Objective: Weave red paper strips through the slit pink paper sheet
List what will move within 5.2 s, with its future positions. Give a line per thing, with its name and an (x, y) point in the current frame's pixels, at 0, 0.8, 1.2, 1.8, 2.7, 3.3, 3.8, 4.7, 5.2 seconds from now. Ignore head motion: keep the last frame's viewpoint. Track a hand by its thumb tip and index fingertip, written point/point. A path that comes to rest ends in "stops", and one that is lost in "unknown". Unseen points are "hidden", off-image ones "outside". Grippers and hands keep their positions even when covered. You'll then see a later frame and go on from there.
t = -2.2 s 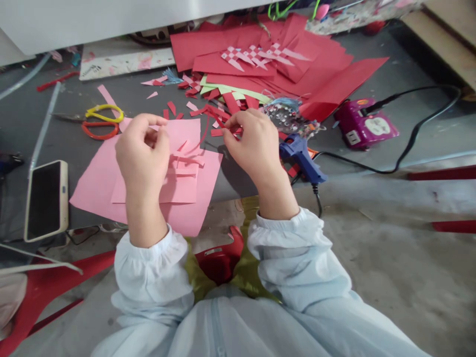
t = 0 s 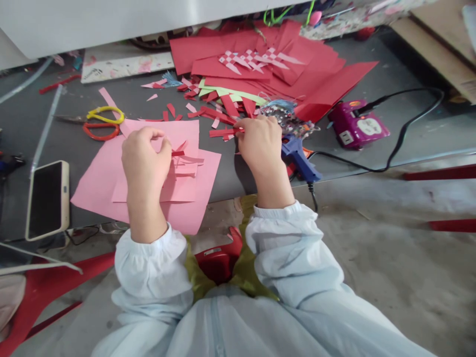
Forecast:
red paper strip: (225, 132) (225, 131) (222, 101) (201, 108) (208, 149) (206, 153) (192, 138) (174, 140) (171, 147)
left hand: (163, 146)/(165, 139) (162, 145)/(166, 139) (169, 141)/(174, 136) (205, 155)/(203, 147) (185, 134)/(186, 137) (187, 140)/(190, 142) (181, 135)/(184, 139) (147, 131)/(149, 131) unknown
right hand: (246, 127)/(234, 130) (244, 129)/(237, 130) (227, 113)/(228, 114) (205, 124)/(211, 115) (197, 140)/(198, 119) (193, 144)/(191, 132) (196, 146)/(194, 141) (196, 154)/(199, 154) (195, 157)/(202, 162)

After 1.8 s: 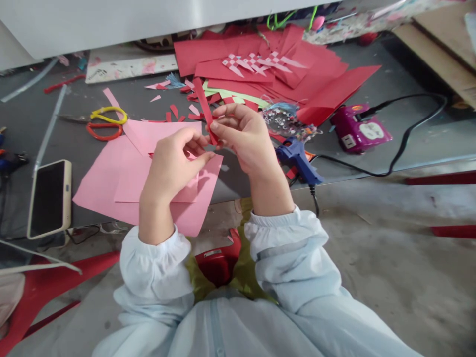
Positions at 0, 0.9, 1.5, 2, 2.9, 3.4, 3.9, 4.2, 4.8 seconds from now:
red paper strip: (205, 110) (211, 150) (209, 155) (196, 140) (177, 141) (174, 148) (176, 157) (177, 161) (181, 164)
left hand: (207, 157)/(206, 148) (188, 135)/(189, 138) (190, 141)/(193, 143) (185, 136)/(187, 140) (150, 131)/(153, 131) unknown
right hand: (208, 125)/(214, 117) (200, 141)/(202, 121) (196, 145)/(194, 133) (198, 148)/(196, 142) (199, 155)/(202, 155) (197, 158)/(204, 163) (194, 165)/(198, 169) (197, 160)/(202, 167) (279, 134)/(266, 134)

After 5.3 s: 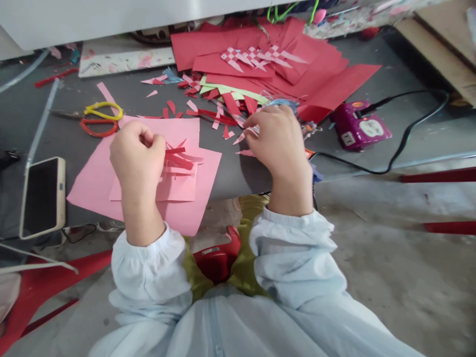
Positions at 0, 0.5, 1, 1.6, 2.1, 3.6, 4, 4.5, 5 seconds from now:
long red paper strip: (217, 117) (219, 112) (217, 112) (227, 107) (208, 130) (195, 131) (179, 132) (165, 130) (159, 130)
left hand: (153, 146)/(151, 147) (153, 147)/(151, 148) (152, 146)/(150, 148) (152, 146)/(149, 148) (163, 139)/(159, 140) (173, 145)/(175, 154) (153, 137)/(157, 142) (140, 131)/(141, 139) (138, 127)/(138, 135)
right hand: (252, 132)/(243, 130) (236, 130)/(229, 134) (235, 126)/(229, 128) (245, 111)/(231, 99) (220, 109)/(210, 94) (205, 116)/(203, 121) (202, 131)/(203, 132) (195, 152)/(194, 144) (201, 151)/(194, 145)

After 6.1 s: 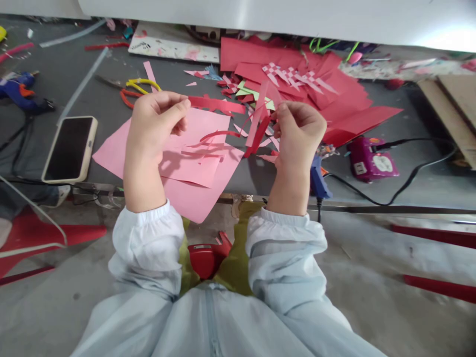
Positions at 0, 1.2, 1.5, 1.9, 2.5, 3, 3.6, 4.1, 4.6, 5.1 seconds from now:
long red paper strip: (214, 104) (213, 94) (216, 91) (216, 91) (218, 92) (220, 91) (219, 98) stops
pink paper strip: (257, 114) (260, 109) (260, 109) (260, 104) (260, 103) (262, 103) (265, 105) (266, 111) (263, 113) (262, 113)
left hand: (187, 104)/(190, 109) (184, 90)/(181, 94) (183, 86)/(178, 94) (183, 88)/(177, 95) (187, 91)/(180, 94) (186, 91)/(181, 94) (186, 91)/(182, 98) (187, 95)/(185, 99) (187, 93)/(182, 99) (187, 90)/(182, 100)
right hand: (280, 104)/(276, 109) (258, 111)/(256, 114) (255, 112)/(253, 115) (253, 116)/(250, 117) (252, 114)/(249, 117) (253, 116)/(250, 116) (263, 116)/(259, 117) (266, 117)/(259, 121) (260, 120)/(257, 124) (256, 122)/(256, 124)

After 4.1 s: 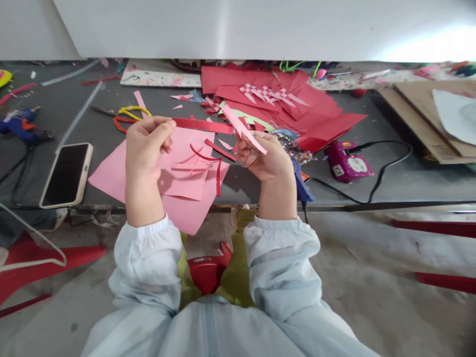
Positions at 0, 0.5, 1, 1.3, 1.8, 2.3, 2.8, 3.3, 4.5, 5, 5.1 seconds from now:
long red paper strip: (201, 125) (200, 125) (199, 124) (199, 124) (197, 119) (197, 114) (196, 115) (198, 116) (228, 121) (226, 127) (221, 125)
pink paper strip: (243, 130) (241, 132) (240, 132) (240, 132) (236, 131) (234, 127) (232, 128) (216, 131) (213, 140) (210, 139) (209, 148)
left hand: (173, 122)/(171, 126) (173, 121)/(168, 127) (172, 119)/(168, 127) (172, 118)/(167, 127) (170, 118)/(164, 125) (176, 111)/(165, 124) (169, 110)/(165, 122) (174, 115)/(171, 123) (202, 126)/(204, 127) (203, 117)/(203, 146) (213, 138)/(205, 151)
right hand: (243, 136)/(239, 138) (239, 138)/(238, 141) (237, 140)/(237, 141) (237, 140)/(236, 141) (236, 139)/(234, 139) (229, 133)/(231, 139) (232, 135)/(230, 137) (219, 137)/(219, 138) (208, 134)/(206, 143) (210, 146)/(206, 150) (211, 150)/(209, 154)

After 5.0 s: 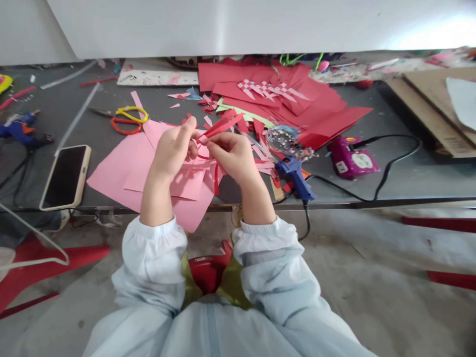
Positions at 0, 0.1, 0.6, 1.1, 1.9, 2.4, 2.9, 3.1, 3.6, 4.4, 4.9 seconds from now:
long red paper strip: (222, 125) (216, 124) (212, 122) (215, 123) (211, 129) (213, 128) (216, 128) (205, 124) (197, 120) (167, 98) (153, 104)
pink paper strip: (206, 138) (205, 148) (205, 142) (203, 143) (203, 139) (202, 143) (199, 139) (195, 143) (191, 142) (175, 132) (167, 133)
left hand: (197, 116)/(199, 145) (209, 137)/(202, 150) (200, 135)/(202, 140) (202, 133)/(202, 140) (204, 142)/(206, 142) (204, 142)/(204, 147) (199, 140)/(202, 141) (190, 134)/(190, 138) (182, 127)/(182, 134) (159, 109)/(154, 122) (143, 116)/(144, 125)
right hand: (207, 145)/(203, 149) (208, 149)/(206, 154) (201, 158)/(203, 165) (191, 152)/(197, 162) (203, 142)/(202, 154) (202, 145)/(204, 159) (196, 146)/(198, 156) (192, 153)/(197, 163) (190, 156)/(190, 169) (190, 167)/(196, 179) (204, 157)/(202, 158)

